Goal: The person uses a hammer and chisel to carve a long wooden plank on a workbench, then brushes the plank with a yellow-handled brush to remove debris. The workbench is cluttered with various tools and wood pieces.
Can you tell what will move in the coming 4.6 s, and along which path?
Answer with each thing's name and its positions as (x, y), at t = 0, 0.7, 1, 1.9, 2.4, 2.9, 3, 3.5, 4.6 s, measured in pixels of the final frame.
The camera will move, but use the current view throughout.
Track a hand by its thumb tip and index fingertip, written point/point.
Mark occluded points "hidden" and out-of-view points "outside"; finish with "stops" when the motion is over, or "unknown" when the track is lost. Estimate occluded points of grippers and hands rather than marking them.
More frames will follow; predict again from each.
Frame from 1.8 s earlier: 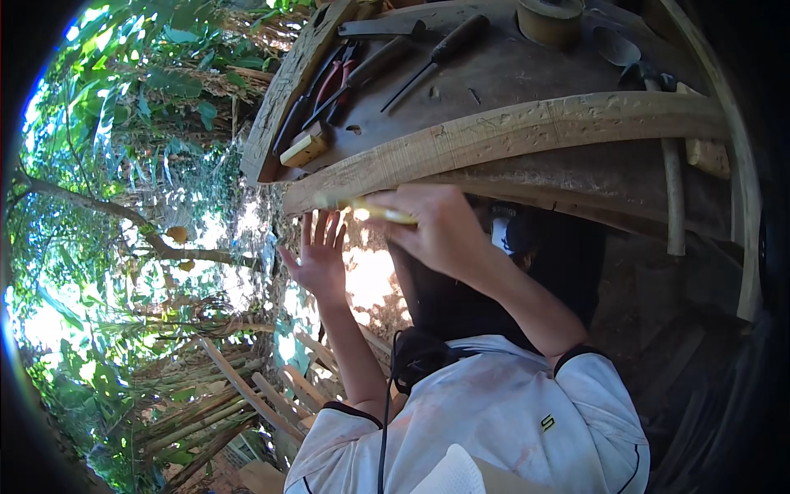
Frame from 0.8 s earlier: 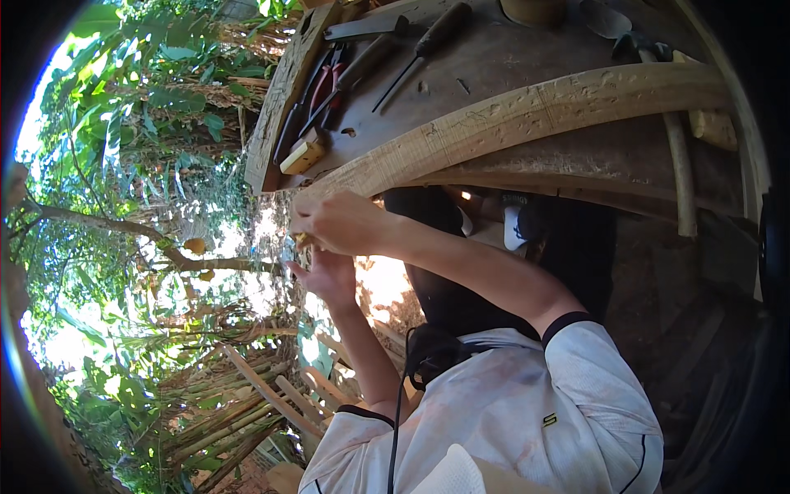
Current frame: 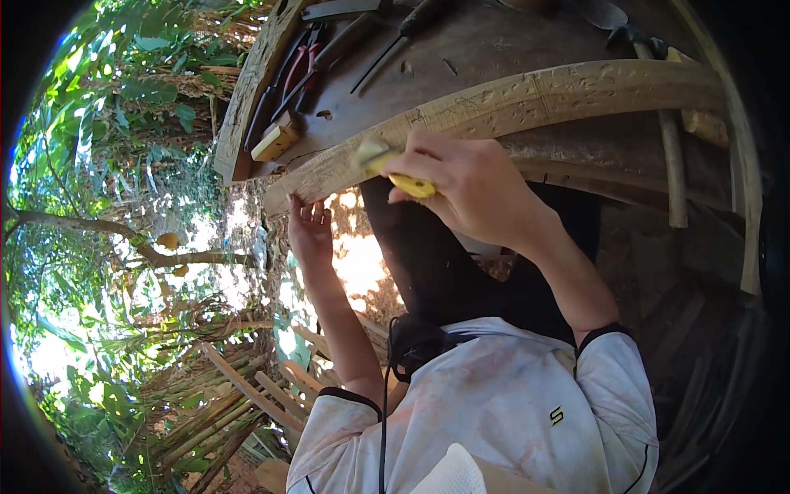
long carved wooden plank: (475, 111) (466, 116) (462, 114) (490, 129) (494, 130) (504, 129) (499, 130) (498, 126) (493, 127)
yellow-handled brush: (395, 173) (470, 165) (505, 138) (617, 109) (677, 122) (728, 132) (709, 133) (699, 95) (712, 79)
left hand: (287, 198)/(297, 192) (289, 198)/(298, 195) (287, 199)/(298, 194) (306, 217)/(310, 211) (306, 224)/(308, 214) (323, 233)/(303, 218) (316, 232)/(304, 219) (302, 226)/(313, 224) (314, 221)/(324, 217)
right hand: (400, 203)/(395, 179) (471, 175)/(467, 146) (501, 156)/(494, 130) (654, 183)/(631, 138) (716, 181)/(696, 147) (745, 144)/(731, 129) (728, 146)/(713, 126) (727, 109)/(709, 92) (718, 83)/(706, 74)

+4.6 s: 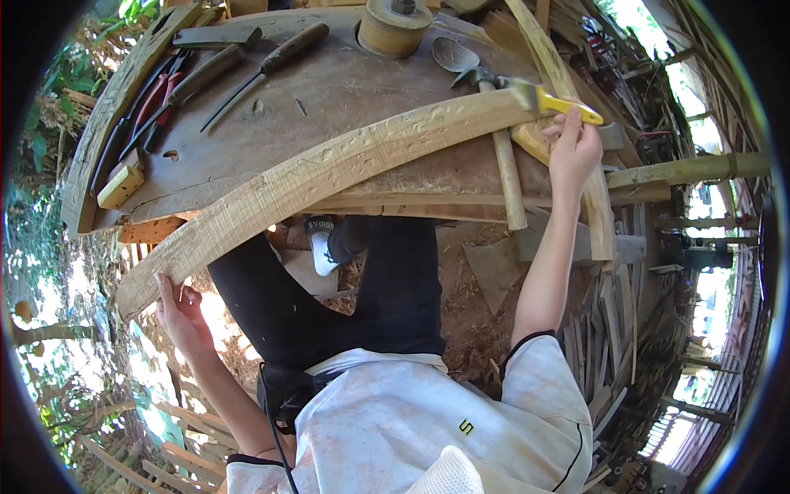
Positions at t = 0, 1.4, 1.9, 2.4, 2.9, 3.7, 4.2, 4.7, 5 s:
long carved wooden plank: (328, 167) (310, 176) (302, 181) (311, 180) (301, 175) (282, 147) (290, 142) (314, 132) (320, 128)
yellow-handled brush: (555, 105) (260, 261) (136, 339) (236, 269) (440, 165) (326, 152) (384, 131) (516, 54) (538, 56)
left hand: (157, 279)/(166, 274) (136, 307)/(163, 277) (141, 325)/(145, 290) (132, 321)/(167, 277) (136, 301)/(158, 272) (145, 279)/(157, 273) (149, 277)/(159, 264) (149, 269)/(162, 255) (149, 271)/(160, 256)
right hand: (561, 108)/(549, 101) (274, 281)/(255, 264) (148, 337)/(134, 322) (243, 281)/(233, 266) (441, 178)/(438, 158) (344, 173)/(330, 156) (405, 134)/(399, 117) (513, 56)/(512, 55) (527, 55)/(521, 55)

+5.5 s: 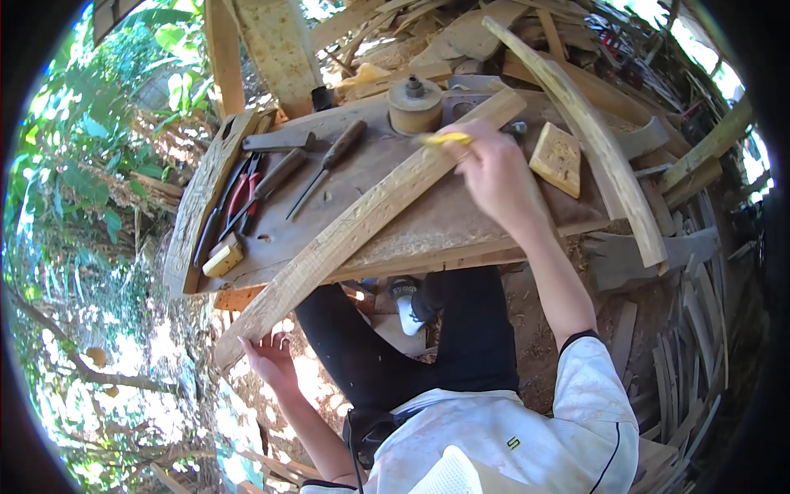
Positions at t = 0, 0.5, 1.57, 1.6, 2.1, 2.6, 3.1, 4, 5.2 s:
long carved wooden plank: (364, 215) (358, 222) (350, 232) (348, 233) (344, 227) (345, 217) (363, 232) (338, 249) (334, 266)
yellow-handled brush: (444, 138) (267, 356) (442, 181) (421, 201) (460, 174) (383, 250) (338, 308) (316, 330) (371, 235)
left hand: (239, 337)/(251, 322) (227, 359)/(243, 336) (224, 375)/(213, 377) (225, 374)/(211, 381) (232, 357)/(212, 349) (227, 388)/(221, 387) (244, 368)/(258, 397) (223, 361)/(251, 357) (231, 359)/(253, 356)
right hand: (447, 154)/(443, 140) (285, 349)/(269, 339) (442, 204)/(433, 186) (426, 221)/(415, 204) (467, 187)/(464, 172) (389, 258)/(385, 246) (348, 321)/(337, 309) (326, 349)/(322, 336) (372, 256)/(367, 239)

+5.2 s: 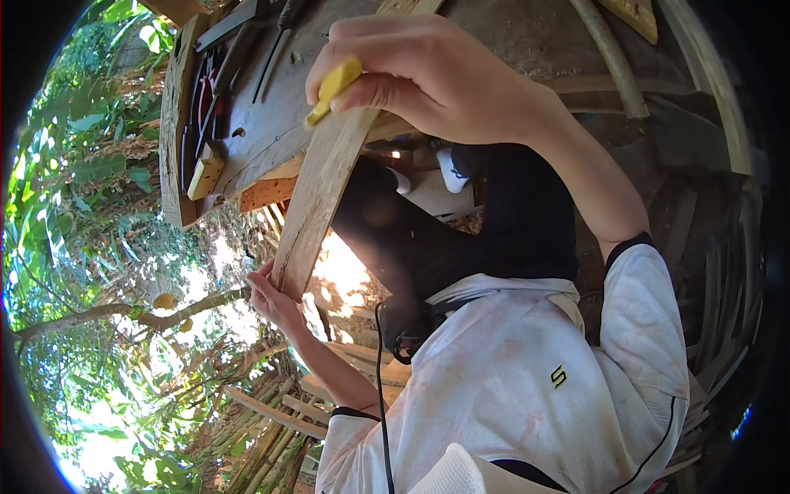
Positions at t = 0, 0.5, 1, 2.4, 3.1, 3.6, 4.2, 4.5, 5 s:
long carved wooden plank: (342, 133) (344, 125) (350, 111) (384, 74) (391, 72) (385, 87) stops
yellow-handled brush: (331, 90) (356, 34) (376, 3) outside hidden outside outside outside outside
left hand: (245, 276)/(273, 260) (245, 277)/(274, 261) (242, 280)/(271, 263) (256, 275)/(281, 265) stops
right hand: (336, 121)/(331, 97) (350, 34)/(367, 33) outside unknown

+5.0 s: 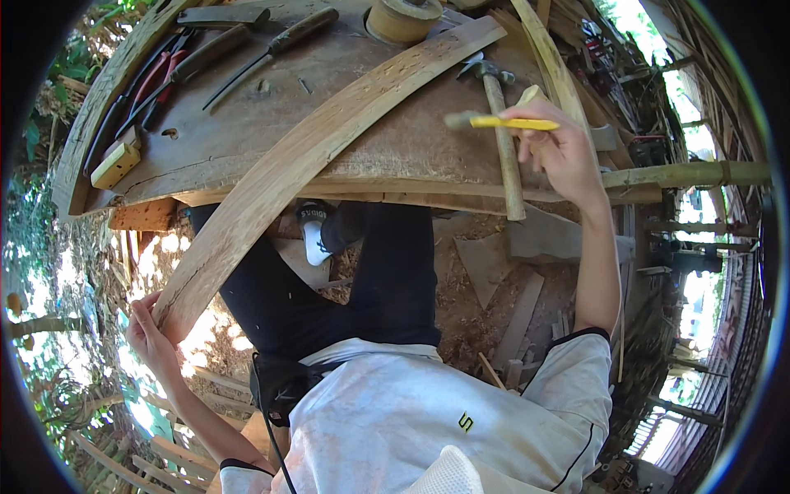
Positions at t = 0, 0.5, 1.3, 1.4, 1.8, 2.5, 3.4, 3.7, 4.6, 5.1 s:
long carved wooden plank: (309, 146) (309, 139) (306, 139) (307, 140) (304, 140) (307, 127) (375, 93) (375, 93) (383, 89) (385, 88)
yellow-handled brush: (500, 122) (486, 140) (460, 142) (484, 136) (430, 175) (547, 241) (558, 207) (568, 189) (597, 182) (622, 151)
left hand: (132, 302)/(157, 297) (130, 304)/(153, 297) (129, 305)/(152, 298) (129, 305)/(152, 298) (129, 304)/(151, 297) (124, 299)/(146, 292) (97, 287)/(94, 243) (150, 260)/(144, 223) (231, 263)/(209, 188) (233, 262)/(205, 190)
right hand: (516, 131)/(500, 130) (497, 143)/(480, 135) (464, 142)/(461, 134) (466, 142)/(466, 137) (433, 209)/(432, 189) (547, 250)/(545, 243) (579, 212)/(564, 210) (595, 181)/(579, 190) (606, 157)/(601, 171) (633, 146)/(625, 171)

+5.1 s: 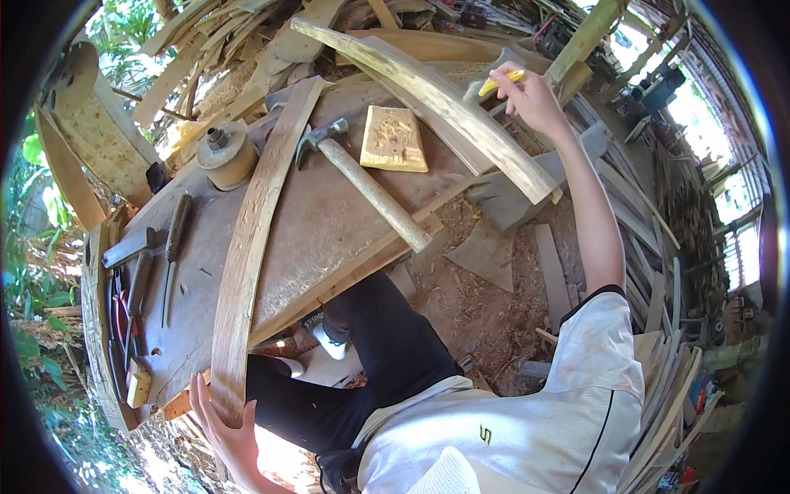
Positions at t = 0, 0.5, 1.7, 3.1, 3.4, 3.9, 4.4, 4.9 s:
long carved wooden plank: (251, 232) (245, 254) (238, 288) (228, 330) (229, 318) (231, 308) (231, 302) (231, 292)
yellow-handled brush: (491, 84) (448, 89) (238, 312) (282, 398) (275, 343) (259, 277) (268, 238) (346, 242)
left hand: (251, 409)/(200, 377) (250, 411)/(196, 375) (240, 460)/(199, 442) (251, 462)/(207, 447) (256, 450)/(207, 433) (256, 451)/(211, 433) (249, 461)/(204, 440) (246, 456)/(201, 434)
right hand: (495, 72)/(512, 97) (447, 64)/(451, 79) (252, 342)/(247, 334) (300, 391)/(273, 393) (287, 348)/(261, 340) (261, 292)/(259, 276) (267, 249)/(263, 239) (334, 237)/(341, 230)

